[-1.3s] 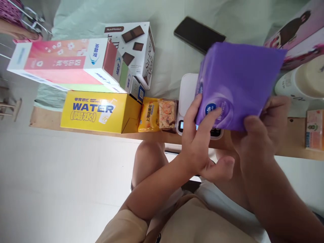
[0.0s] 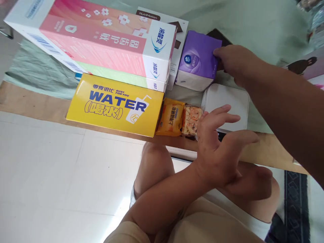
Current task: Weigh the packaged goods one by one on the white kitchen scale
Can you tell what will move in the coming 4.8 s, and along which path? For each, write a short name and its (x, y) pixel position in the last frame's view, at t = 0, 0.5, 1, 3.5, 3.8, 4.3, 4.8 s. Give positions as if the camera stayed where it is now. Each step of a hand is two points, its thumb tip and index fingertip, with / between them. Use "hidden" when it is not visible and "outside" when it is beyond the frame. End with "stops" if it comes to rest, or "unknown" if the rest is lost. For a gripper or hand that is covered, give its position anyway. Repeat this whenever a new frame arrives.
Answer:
orange soap multipack: (318, 147) (318, 147) (318, 147) (255, 102) stops
left hand: (283, 153)/(255, 139) (281, 156)/(252, 139) (307, 185)/(287, 151) (302, 145)/(282, 99) (242, 114)/(244, 111) (257, 129)/(227, 136) (228, 114)/(234, 119)
right hand: (209, 52)/(210, 62) (206, 54)/(205, 52) (312, 155)/(323, 147) (294, 130)/(300, 99) (297, 131)/(314, 104) (289, 132)/(306, 106) (279, 129)/(297, 103)

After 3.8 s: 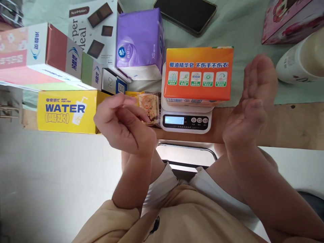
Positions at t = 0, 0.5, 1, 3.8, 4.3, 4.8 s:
orange soap multipack: (198, 76) (198, 76) (198, 76) (74, 14) (79, 32) (79, 32)
left hand: (119, 107)/(129, 101) (136, 120)/(149, 127) (134, 104)/(141, 109) (101, 198)/(150, 151) (96, 218)/(163, 153) (216, 197)/(209, 153)
right hand: (253, 103)/(267, 57) (248, 105)/(261, 62) (236, 104)/(250, 61) (38, 6)/outside outside outside

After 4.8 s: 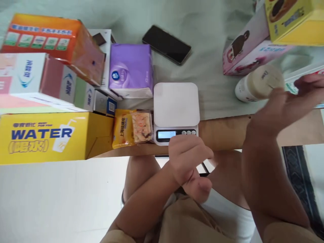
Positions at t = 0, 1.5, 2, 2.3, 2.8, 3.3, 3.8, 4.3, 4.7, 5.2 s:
cream Dove jar: (259, 84) (214, 89) (183, 97) stops
left hand: (225, 201)/(207, 163) (238, 139)/(218, 83) (182, 138)/(179, 92) unknown
right hand: (263, 93)/(294, 77) (264, 122)/(241, 72) unknown

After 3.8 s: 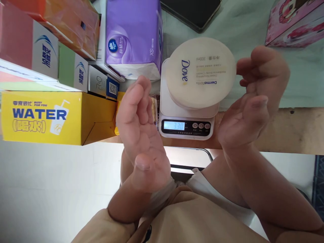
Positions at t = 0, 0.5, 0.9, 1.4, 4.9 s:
cream Dove jar: (200, 73) (200, 73) (200, 73) (201, 77) outside
right hand: (260, 102)/(252, 49) (254, 106)/(248, 51) (244, 109)/(252, 46) (187, 118)/(228, 49) unknown

